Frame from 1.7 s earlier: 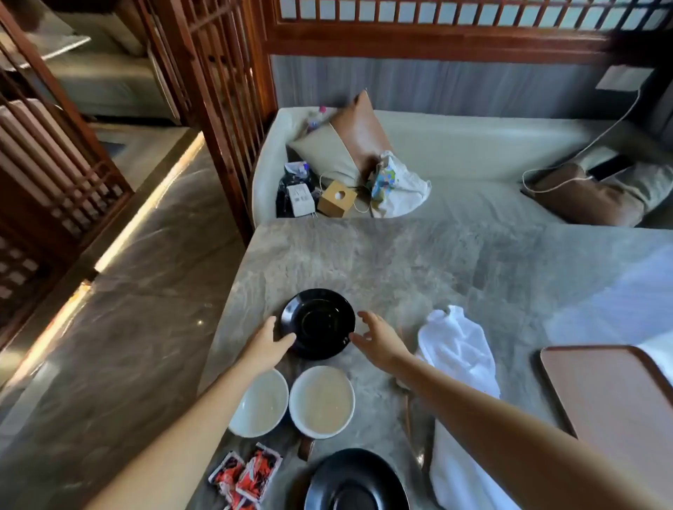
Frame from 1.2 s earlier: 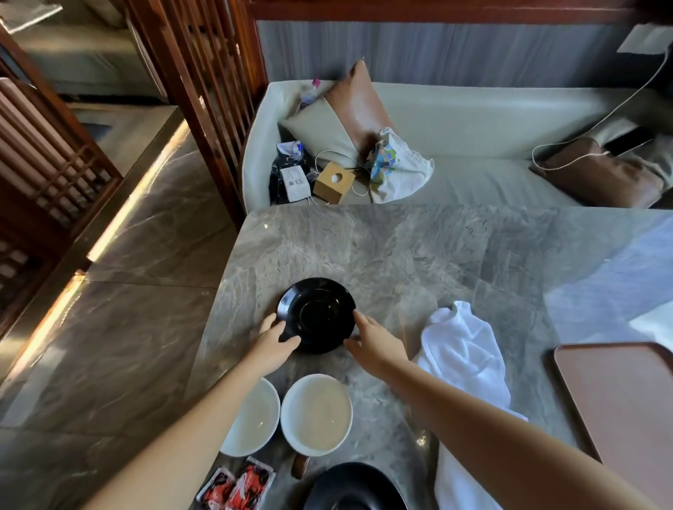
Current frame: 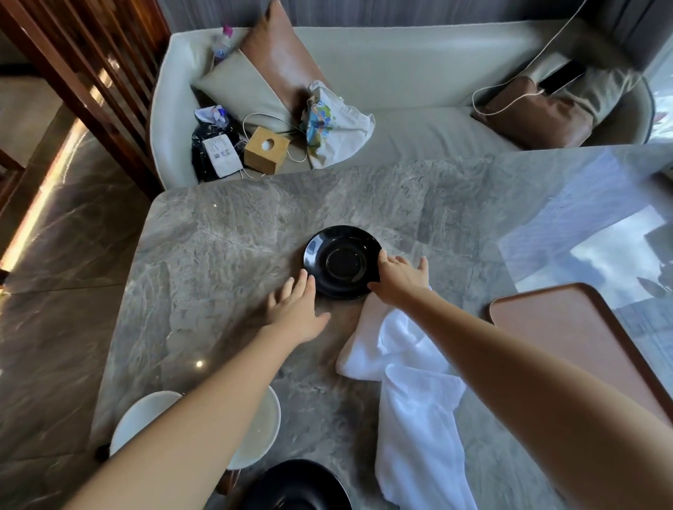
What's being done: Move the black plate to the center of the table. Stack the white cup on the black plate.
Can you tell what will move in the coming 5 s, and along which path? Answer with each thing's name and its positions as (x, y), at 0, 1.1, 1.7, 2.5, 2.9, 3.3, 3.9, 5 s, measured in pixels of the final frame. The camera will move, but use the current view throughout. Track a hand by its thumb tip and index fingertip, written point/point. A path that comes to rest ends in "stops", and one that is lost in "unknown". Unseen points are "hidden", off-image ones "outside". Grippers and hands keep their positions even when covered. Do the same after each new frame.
larger matte black saucer: (297, 492) outside outside outside outside outside stops
white cup with brown handle: (250, 429) (250, 429) (250, 429) (250, 429) (250, 429) (250, 429) (240, 423) (306, 446)
white towel: (423, 436) (423, 436) (423, 436) (473, 425) (469, 429) stops
left hand: (329, 310)/(310, 273) outside/(301, 467) outside/(304, 463) outside/(357, 469) outside/(359, 475) outside/(269, 482) (233, 476)/(229, 465) (276, 497)/outside
right hand: (369, 281)/(383, 246) outside/(335, 471) outside/(377, 480) (458, 507)/(438, 498) (457, 507)/(443, 499) (427, 467)/(412, 479) (262, 407)/(272, 382) (332, 433)/(331, 409)

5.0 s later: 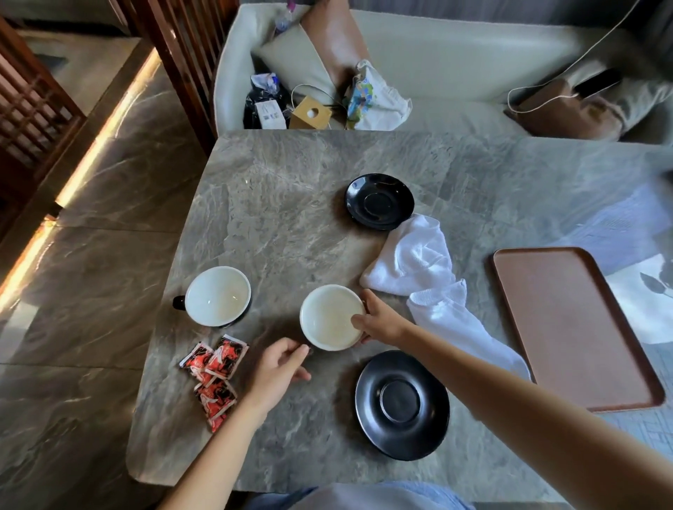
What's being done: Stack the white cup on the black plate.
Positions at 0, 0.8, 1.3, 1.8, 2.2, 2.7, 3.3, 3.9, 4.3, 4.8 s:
white cup with brown handle: (332, 318) (404, 389) (406, 400) stops
white cup with black handle: (218, 297) (218, 297) (218, 297) (218, 297) (218, 297) (218, 297) (224, 293) (315, 228) (371, 195) (385, 189)
left hand: (305, 348)/(305, 358) (364, 391)/(358, 396) (368, 404)/(361, 411) (364, 400)/(363, 403) (268, 344)/(275, 346) (181, 318)/(181, 316) (184, 302)/(186, 291) (277, 243)/(278, 241) (335, 202)/(334, 200) (350, 193)/(347, 191)
right hand: (352, 318)/(352, 304) (430, 406)/(428, 372) (434, 418)/(426, 383) (427, 413)/(429, 389) (346, 326)/(345, 322) (247, 297)/(258, 290) (255, 297)/(250, 277) (342, 227)/(339, 220) (394, 199)/(392, 196) (408, 193)/(405, 187)

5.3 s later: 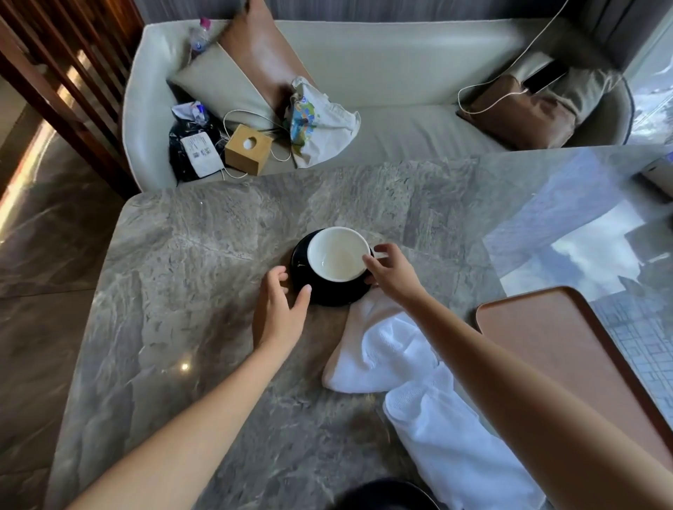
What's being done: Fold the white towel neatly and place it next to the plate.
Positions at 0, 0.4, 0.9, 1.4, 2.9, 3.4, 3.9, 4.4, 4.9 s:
white towel: (376, 347) (376, 347) (378, 375) (331, 388) (253, 434) (250, 410) (249, 413) (246, 414) (241, 414)
left hand: (304, 287)/(284, 270) (341, 392)/(346, 365) (376, 335)/(352, 360) (253, 379)/(253, 390) (128, 468)/(143, 478) (127, 423)/(139, 440) (132, 432)/(133, 461) (128, 433)/(118, 467) (206, 432)/(192, 390)
right hand: (364, 256)/(372, 251) (377, 337)/(365, 333) (400, 346)/(398, 343) (381, 356)/(369, 334) (354, 361)/(343, 358) (328, 322)/(320, 316) (327, 326)/(320, 327) (328, 329)/(306, 322) (260, 394)/(254, 356)

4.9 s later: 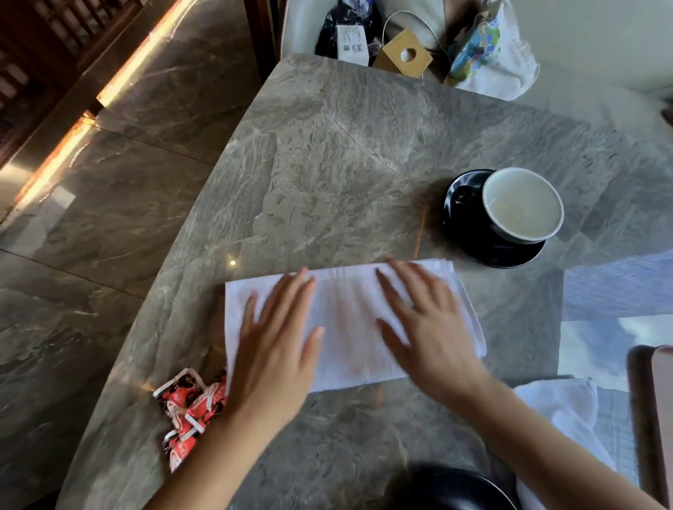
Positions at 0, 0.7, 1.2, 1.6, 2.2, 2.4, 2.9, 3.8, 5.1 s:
white towel: (352, 326) (351, 327) (353, 326) (352, 327) (355, 325) (360, 312) (354, 306) (353, 299) (363, 352)
left hand: (315, 325)/(311, 276) (317, 340)/(305, 298) (320, 340)/(303, 297) (320, 338)/(305, 297) (369, 401)/(329, 353) (347, 344)/(325, 295) (338, 338)/(352, 325) (310, 396)/(315, 397) (321, 339)/(323, 340)
right hand: (379, 316)/(379, 273) (359, 339)/(367, 281) (407, 327)/(414, 273) (409, 327)/(413, 273) (426, 342)/(424, 292) (436, 359)/(434, 312) (408, 388)/(397, 384) (421, 397)/(416, 389) (413, 329)/(413, 337)

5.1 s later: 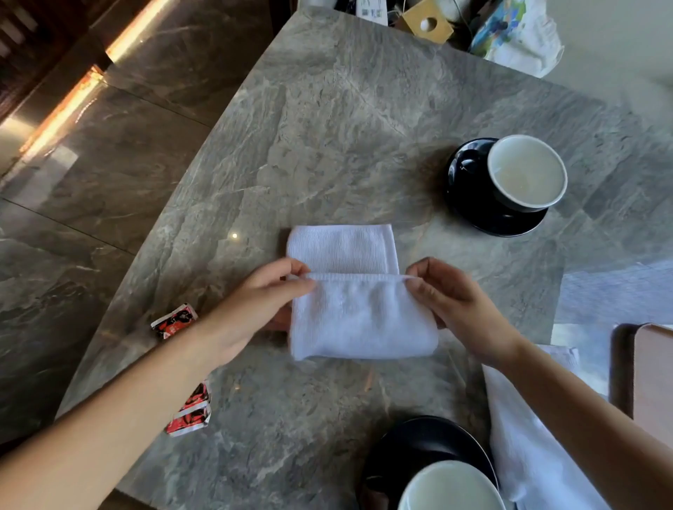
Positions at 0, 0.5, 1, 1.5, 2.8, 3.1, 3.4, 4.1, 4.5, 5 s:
white towel: (355, 297) (345, 282) (346, 280) (340, 282) (354, 289) (357, 287) (355, 287) (345, 278) stops
left hand: (316, 283)/(317, 284) (290, 234)/(297, 231) (291, 227)/(295, 210) (325, 295)/(327, 253) (283, 261)/(292, 254) (299, 268)/(313, 239) (363, 333)/(322, 258) (347, 320)/(326, 232) (334, 319)/(331, 223) (314, 343)/(318, 307)
right hand: (406, 280)/(405, 289) (385, 228)/(376, 218) (384, 232)/(387, 207) (331, 283)/(337, 240) (409, 314)/(429, 313) (399, 292)/(395, 276) (324, 301)/(326, 247) (363, 249)/(377, 212) (357, 284)/(393, 235) (398, 331)/(403, 308)

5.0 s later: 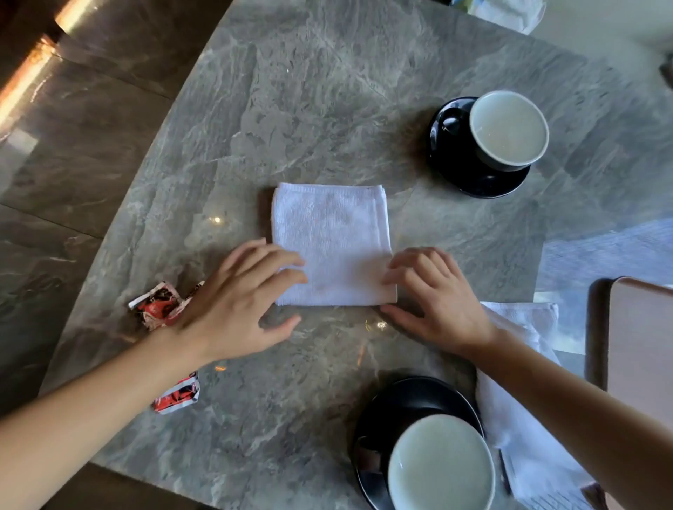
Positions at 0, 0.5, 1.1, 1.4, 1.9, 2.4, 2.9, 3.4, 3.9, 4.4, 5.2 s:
white towel: (332, 245) (333, 242) (366, 259) (374, 269) (360, 271) (356, 271) (357, 275) (365, 268) (362, 270) (373, 270) (408, 269)
left hand: (300, 313)/(303, 277) (297, 297)/(300, 276) (343, 285)/(326, 291) (352, 294)/(360, 297) (329, 294)/(327, 288) (326, 290)/(317, 267) (382, 362)/(374, 298) (390, 359)/(375, 292) (384, 364)/(377, 293) (345, 261)/(339, 235) (381, 270)/(382, 249)
right hand: (384, 297)/(388, 274) (400, 278)/(396, 267) (429, 213)/(418, 214) (410, 207)/(403, 208) (384, 209)/(382, 210) (379, 211)/(390, 195) (358, 223)/(357, 190) (347, 182)/(358, 147) (354, 178)/(364, 151) (442, 240)/(426, 245) (427, 242)/(421, 232)

